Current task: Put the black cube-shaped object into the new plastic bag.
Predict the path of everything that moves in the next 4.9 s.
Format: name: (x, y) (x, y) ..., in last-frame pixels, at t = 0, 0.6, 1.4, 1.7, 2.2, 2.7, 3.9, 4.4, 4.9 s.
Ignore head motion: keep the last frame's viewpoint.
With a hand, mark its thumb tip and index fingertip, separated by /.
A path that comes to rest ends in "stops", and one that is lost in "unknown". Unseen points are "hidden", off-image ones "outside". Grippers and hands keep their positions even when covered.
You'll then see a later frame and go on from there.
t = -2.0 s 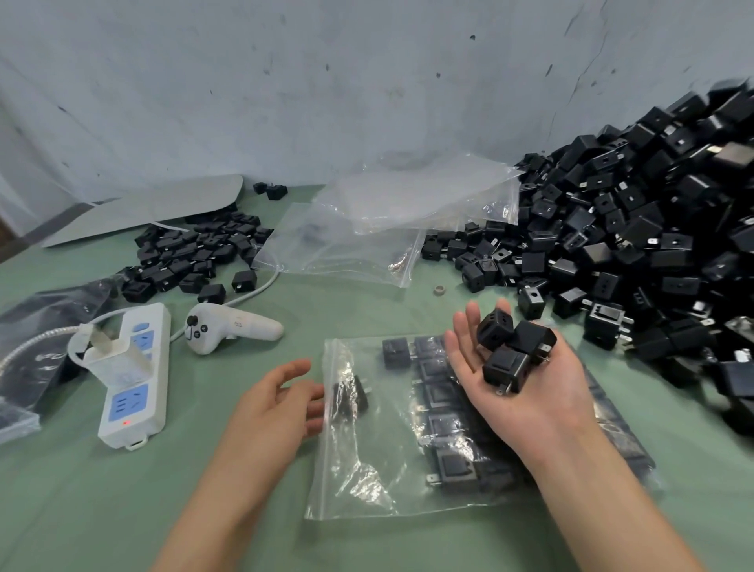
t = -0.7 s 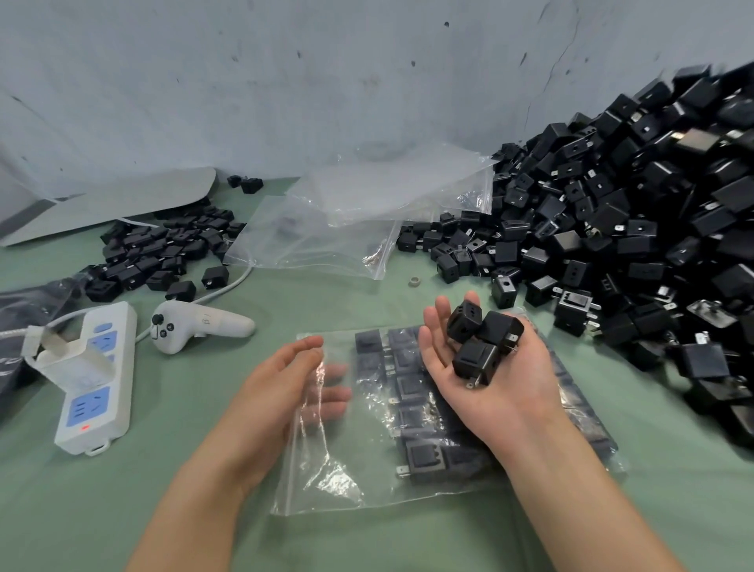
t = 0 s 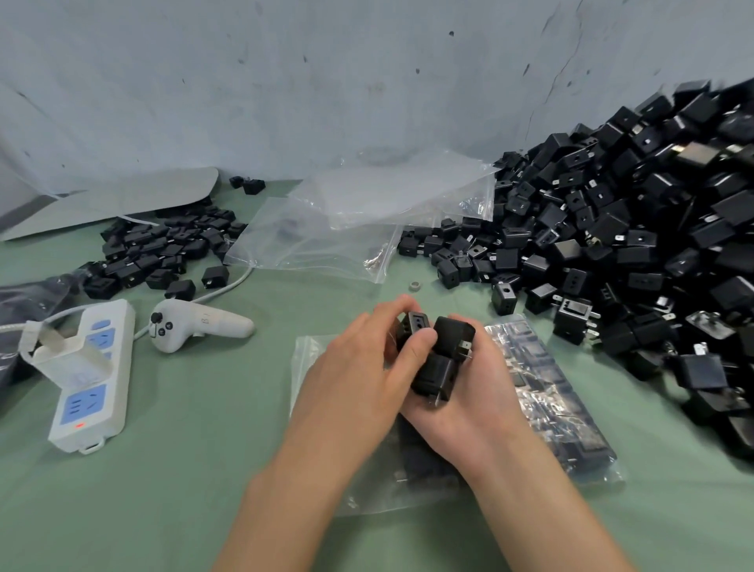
black cube plug adapter: (412, 330) (298, 387) (277, 409) (313, 417) (349, 423) (369, 416) (361, 408) (348, 392) (357, 394)
black cube plug adapter: (435, 375) (448, 375) (458, 373) (456, 375) (472, 370) (477, 369) stops
black cube plug adapter: (454, 337) (466, 339) (477, 339) (474, 339) (491, 336) (497, 339) stops
left hand: (434, 332)/(429, 308) (264, 370)/(273, 359) (275, 398)/(289, 387) (299, 404)/(323, 399) (326, 394)/(320, 378) (362, 399)/(356, 418) (338, 378)/(348, 384) (331, 372)/(333, 374) (337, 375)/(343, 376)
right hand: (437, 317)/(402, 308) (452, 317)/(429, 298) (462, 321)/(441, 298) (459, 322)/(439, 299) (486, 318)/(456, 292) (484, 320)/(464, 297) stops

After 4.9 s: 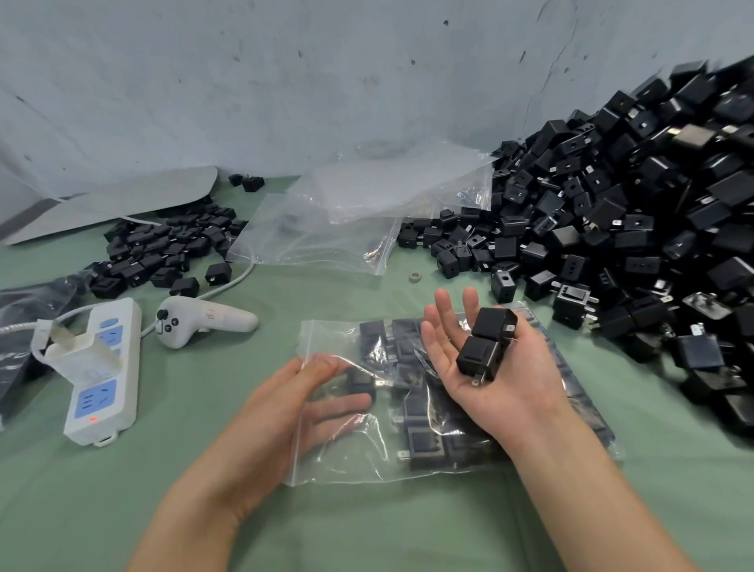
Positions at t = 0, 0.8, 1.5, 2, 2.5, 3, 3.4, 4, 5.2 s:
black cube plug adapter: (360, 382) (379, 384) stops
black cube plug adapter: (479, 357) (481, 359) (422, 364) (278, 422) (324, 431) (342, 424) (349, 431) (352, 432) (380, 415)
black cube plug adapter: (495, 326) (496, 327) (444, 323) (489, 319) (485, 326) (485, 326) (485, 326) (486, 326) (459, 308)
left hand: (340, 363)/(346, 365) (336, 361)/(345, 360) (449, 359)/(435, 336) (289, 379)/(275, 399) (278, 384)/(285, 388) (336, 401)/(315, 360) (359, 405)/(319, 348) (367, 452)/(323, 355) (312, 344)/(308, 320)
right hand: (482, 308)/(462, 287) (484, 309)/(463, 286) (438, 298)/(420, 316) (473, 301)/(468, 305) (464, 316)/(464, 312) (465, 315)/(464, 310) (465, 315)/(466, 310) (465, 316)/(466, 313) (471, 287)/(438, 304)

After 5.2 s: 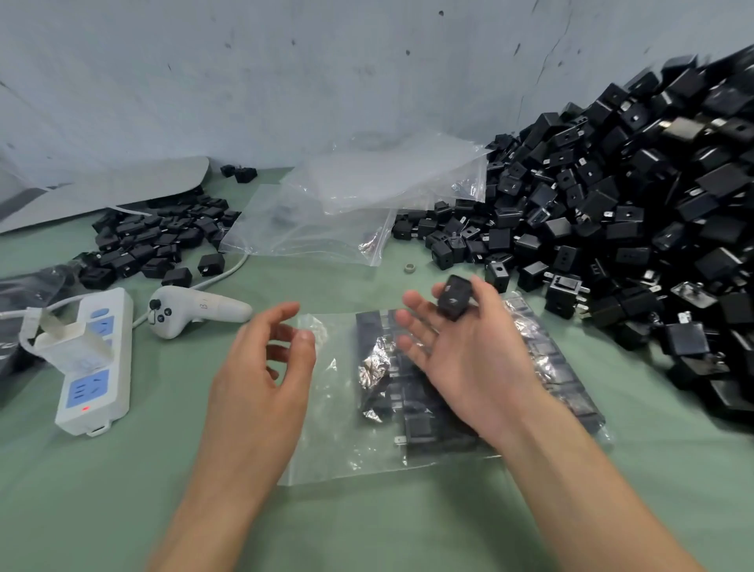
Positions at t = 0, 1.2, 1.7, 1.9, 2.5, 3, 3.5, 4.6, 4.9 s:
black cube plug adapter: (455, 296) (277, 416) (291, 414) (318, 428) (354, 437) (380, 437) stops
left hand: (308, 330)/(305, 307) (289, 402)/(309, 393) (287, 388)/(312, 397) (300, 388)/(320, 403) (306, 409)/(317, 402) (344, 411)/(317, 414) (313, 396)/(317, 374) (583, 295)/(532, 253) (574, 281)/(534, 259)
right hand: (466, 275)/(434, 292) (446, 318)/(419, 306) (435, 328)/(413, 315) (434, 329)/(412, 316) (428, 327)/(413, 315) (426, 328)/(412, 317) (474, 311)/(451, 297) (615, 311)/(603, 294) (608, 305)/(612, 297)

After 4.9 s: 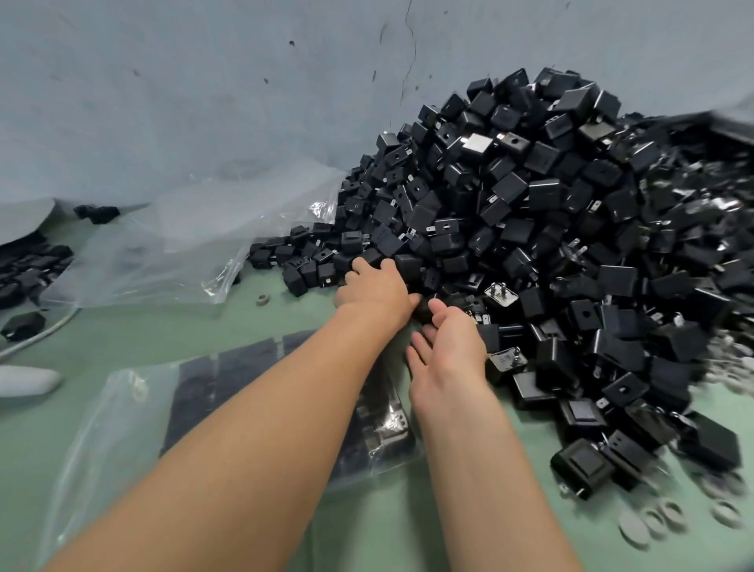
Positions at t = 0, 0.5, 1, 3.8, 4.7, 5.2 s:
black cube plug adapter: hidden hidden (348, 250) outside (114, 428) (161, 376)
black cube plug adapter: hidden hidden hidden (212, 360) (262, 337) (265, 344)
black cube plug adapter: hidden hidden hidden (228, 398) (283, 366) (286, 373)
black cube plug adapter: hidden hidden hidden (250, 367) (299, 341) (302, 346)
left hand: (415, 293)/(382, 275) (404, 296)/(384, 275) (365, 218)/(358, 219) outside/(7, 313) (60, 433)/(59, 398) (112, 380)/(122, 364)
right hand: (428, 314)/(424, 308) (424, 316)/(421, 300) (425, 320)/(419, 297) (206, 362)/(208, 353) (281, 313)/(277, 307) (287, 319)/(280, 309)

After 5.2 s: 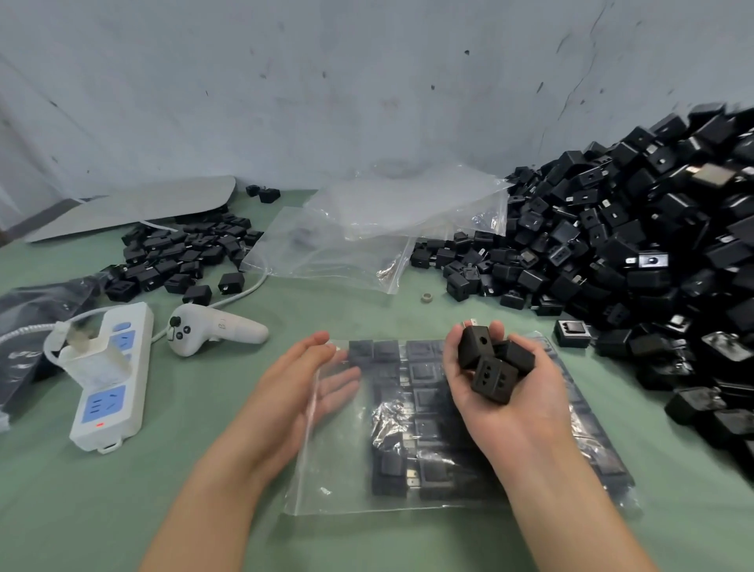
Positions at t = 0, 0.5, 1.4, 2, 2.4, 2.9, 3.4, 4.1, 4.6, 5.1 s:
black cube plug adapter: (475, 347) (472, 343) (468, 341) (422, 361) (275, 375) (306, 392) (303, 379) (353, 393) (361, 375) (361, 375)
black cube plug adapter: (495, 380) (498, 377) (493, 375) (463, 382) (462, 372) (471, 375) (473, 376) (471, 378) (470, 378) (449, 380)
black cube plug adapter: (516, 357) (517, 356) (512, 354) (480, 356) (494, 354) (498, 356) (501, 357) (499, 357) (498, 358) (482, 357)
left hand: (333, 349)/(332, 335) (310, 343)/(315, 333) (343, 348)/(357, 362) (444, 348)/(439, 340) (268, 359)/(271, 362) (301, 377)/(302, 385) (302, 371)/(317, 379) (313, 390)/(325, 385) (324, 364)/(328, 375) (394, 337)/(400, 336)
right hand: (502, 328)/(495, 317) (502, 325)/(493, 312) (499, 325)/(489, 310) (466, 328)/(455, 311) (482, 329)/(474, 313) (482, 335)/(472, 318) (484, 336)/(475, 320) (484, 337)/(472, 320) (484, 337)/(471, 321) (470, 332)/(461, 315)

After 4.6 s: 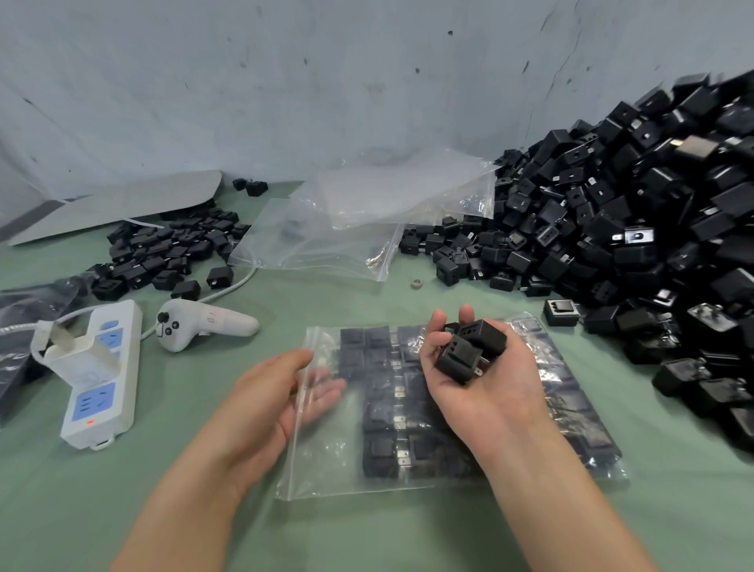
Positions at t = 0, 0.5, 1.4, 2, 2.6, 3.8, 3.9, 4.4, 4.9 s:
black cube plug adapter: (458, 360) (438, 362) (300, 400) (346, 395) stops
black cube plug adapter: (485, 339) (469, 337) (469, 344) (468, 346) (462, 346) (288, 413) (292, 416) (318, 425) (330, 429)
black cube plug adapter: (454, 330) (435, 330) (438, 340) (436, 341) (429, 341) (439, 340) stops
left hand: (313, 352)/(318, 364) (378, 320)/(385, 319) (293, 387)/(299, 383) (309, 366)/(311, 363) (285, 325)/(292, 316) (263, 419)/(269, 410) (267, 426)/(273, 417) (273, 397)/(285, 392) (323, 435)/(324, 386)
right hand: (471, 318)/(457, 303) (456, 314)/(447, 297) (454, 316)/(445, 301) (455, 318)/(444, 301) (449, 319)/(438, 303) (439, 324)/(431, 308) stops

